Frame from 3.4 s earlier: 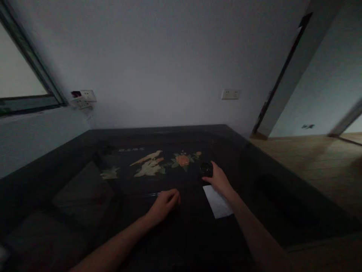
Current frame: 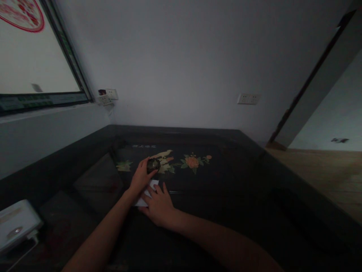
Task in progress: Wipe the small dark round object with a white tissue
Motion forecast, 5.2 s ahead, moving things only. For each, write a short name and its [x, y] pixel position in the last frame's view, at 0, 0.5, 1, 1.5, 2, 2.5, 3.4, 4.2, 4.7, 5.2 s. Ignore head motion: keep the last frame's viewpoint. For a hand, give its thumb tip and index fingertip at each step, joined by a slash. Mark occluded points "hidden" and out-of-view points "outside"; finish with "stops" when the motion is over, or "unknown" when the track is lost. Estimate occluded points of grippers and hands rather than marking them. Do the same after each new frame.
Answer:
small dark round glass dish: [153, 165] [156, 158] stops
white tissue: [147, 194] [151, 181] [150, 182] [149, 180] [145, 179] stops
left hand: [155, 169]/[150, 158] [159, 161]/[153, 151] [160, 161]/[152, 150] [159, 161]/[152, 149] [164, 155]/[165, 149] [187, 185]/[186, 187] stops
right hand: [137, 209]/[139, 194] [142, 191]/[144, 183] [148, 188]/[147, 182] [147, 188]/[147, 179] [162, 175]/[161, 176] [188, 180]/[188, 185] [189, 182]/[185, 182] stops

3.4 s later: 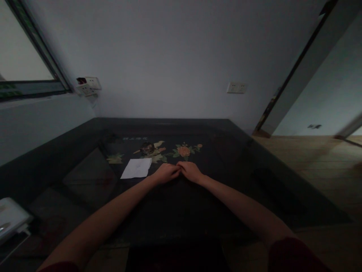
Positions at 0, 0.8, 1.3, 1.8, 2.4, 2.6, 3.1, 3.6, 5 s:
left hand: [179, 172]/[178, 174] [179, 172]/[178, 175] [179, 173]/[178, 174] [179, 173]/[177, 175] [179, 173]/[177, 175] [179, 173]/[177, 175] [178, 169]/[176, 171] [144, 144]/[143, 139] [150, 154]/[145, 143]
right hand: [180, 168]/[176, 169] [180, 167]/[176, 169] [180, 167]/[176, 169] [180, 168]/[177, 169] [180, 168]/[177, 169] [180, 168]/[177, 169] [179, 167]/[177, 168] [178, 167]/[176, 169] [145, 178]/[143, 169]

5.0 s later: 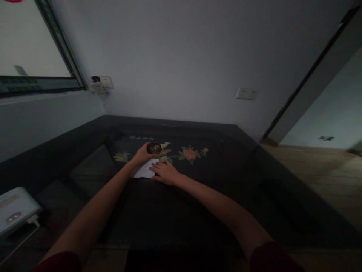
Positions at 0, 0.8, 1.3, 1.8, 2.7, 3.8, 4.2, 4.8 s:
small dark round glass dish: [154, 148] [160, 151] [180, 161] [181, 162] [176, 152] [175, 156] [177, 159] [178, 158]
white tissue: [146, 169] [176, 164] [195, 164] [196, 164] [189, 158] [185, 158] [183, 167] [178, 169]
left hand: [156, 155]/[152, 144] [162, 158]/[158, 146] [180, 171]/[179, 154] [182, 172]/[178, 152] [182, 161]/[174, 145] [170, 150]/[176, 149] [173, 151]/[180, 153] [174, 152]/[183, 154]
right hand: [151, 179]/[149, 170] [188, 169]/[184, 168] [205, 173]/[199, 167] [199, 171]/[191, 161] [189, 155]/[185, 151] [189, 161]/[179, 156] [180, 168]/[175, 166] [180, 173]/[173, 163]

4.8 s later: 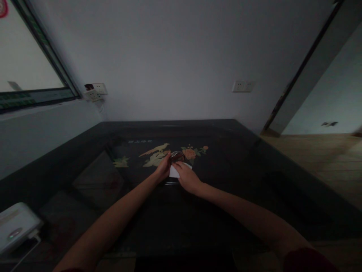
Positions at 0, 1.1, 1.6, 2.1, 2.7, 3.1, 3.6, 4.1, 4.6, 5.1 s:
white tissue: [177, 170] [175, 170] [178, 166] [180, 168] [186, 168] [188, 163] [188, 163] [181, 166] [178, 167] [180, 164]
right hand: [179, 174]/[172, 164] [174, 179]/[171, 166] [178, 174]/[173, 166] [178, 170]/[174, 163] [178, 175]/[178, 168] [180, 165]/[176, 165] [183, 168]/[177, 163] [183, 163]/[176, 163] [179, 168]/[178, 167] [177, 173]/[174, 168]

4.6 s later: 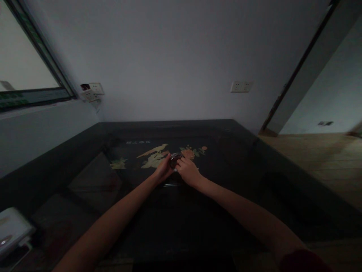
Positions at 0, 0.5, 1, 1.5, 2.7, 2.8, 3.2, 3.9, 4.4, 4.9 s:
right hand: [177, 169]/[176, 169] [176, 175]/[173, 169] [182, 162]/[177, 161] [176, 171]/[171, 166] [178, 168]/[175, 166] [178, 168]/[176, 165] [178, 168]/[176, 167] [178, 172]/[174, 168] [179, 171]/[175, 169] [178, 173]/[170, 165]

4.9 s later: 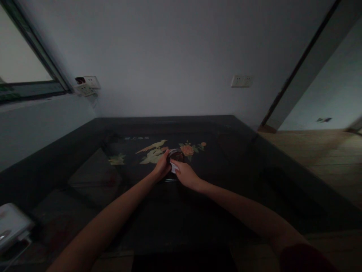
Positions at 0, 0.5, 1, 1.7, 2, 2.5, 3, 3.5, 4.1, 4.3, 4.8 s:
white tissue: [174, 167] [175, 160] [173, 170] [174, 168] [175, 168] [180, 162] [183, 159] [175, 158] [176, 160] stops
right hand: [177, 169]/[169, 161] [179, 168]/[172, 165] [176, 171]/[167, 159] [177, 171]/[168, 160] [175, 172]/[168, 159] [181, 160]/[175, 158] [188, 156]/[179, 151] [177, 163]/[174, 161] [178, 166]/[171, 159] stops

